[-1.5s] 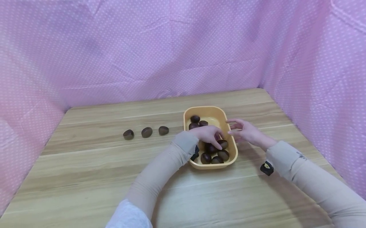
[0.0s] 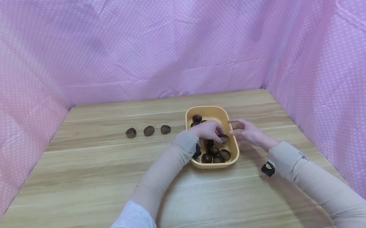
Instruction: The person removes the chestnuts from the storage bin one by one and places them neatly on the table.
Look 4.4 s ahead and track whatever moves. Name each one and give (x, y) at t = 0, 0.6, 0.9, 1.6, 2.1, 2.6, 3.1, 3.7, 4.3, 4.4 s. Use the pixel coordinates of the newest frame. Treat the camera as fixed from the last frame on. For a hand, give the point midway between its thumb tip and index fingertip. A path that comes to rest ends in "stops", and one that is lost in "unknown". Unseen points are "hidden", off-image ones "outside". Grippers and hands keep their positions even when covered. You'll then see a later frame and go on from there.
dark brown chestnut: (224, 138) (225, 136) (224, 133) (217, 132) (202, 129) (183, 132) (159, 132) (128, 135) (117, 133) (117, 134)
left hand: (223, 140) (224, 138) (223, 135) (217, 134) (202, 131) (184, 133) (158, 133) (126, 136) (115, 135) (114, 135)

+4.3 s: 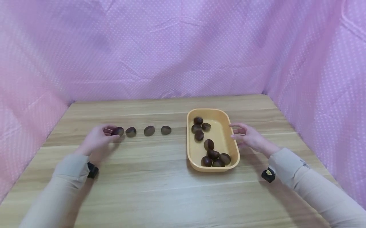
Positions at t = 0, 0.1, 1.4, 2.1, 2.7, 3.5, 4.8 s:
left hand: (115, 134) (115, 133) (112, 130) (113, 121) (132, 117) (190, 111) (230, 145)

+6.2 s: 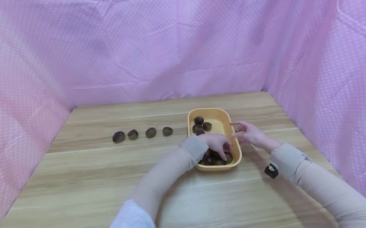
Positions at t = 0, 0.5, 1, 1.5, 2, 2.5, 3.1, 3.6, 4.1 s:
dark brown chestnut: (228, 158) (228, 157) (228, 154) (229, 151) (228, 146) (221, 144) (195, 134) (173, 137) (168, 144)
left hand: (229, 159) (229, 158) (228, 155) (230, 153) (229, 147) (221, 145) (194, 135) (172, 140) (167, 146)

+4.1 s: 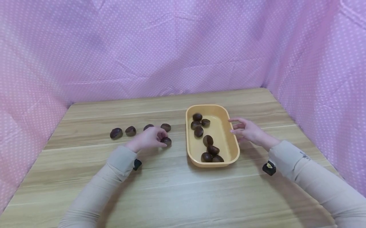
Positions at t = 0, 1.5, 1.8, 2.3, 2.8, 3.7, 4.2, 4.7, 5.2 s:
left hand: (165, 143) (171, 132) (181, 128) (196, 121) (221, 110) (214, 115) (211, 119) (209, 125) (211, 127)

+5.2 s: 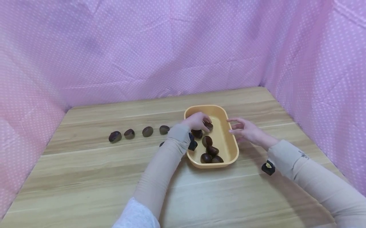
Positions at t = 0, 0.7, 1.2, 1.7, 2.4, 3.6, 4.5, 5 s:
dark brown chestnut: (209, 126) (209, 123) (215, 120) (216, 118) (211, 115) (171, 133) (146, 145) (145, 146)
left hand: (209, 128) (211, 125) (216, 122) (218, 119) (212, 117) (171, 134) (145, 147) (144, 149)

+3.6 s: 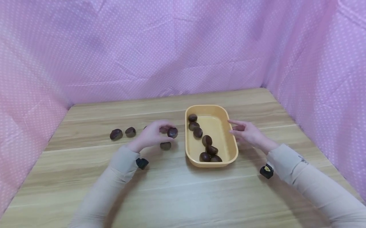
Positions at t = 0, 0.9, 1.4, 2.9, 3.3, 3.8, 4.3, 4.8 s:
dark brown chestnut: (172, 132) (147, 144) (146, 145) (147, 146) (147, 146) (147, 146) (147, 146) hidden
left hand: (172, 134) (146, 146) (145, 147) (142, 142) (147, 134) (162, 124) (180, 115) (203, 107)

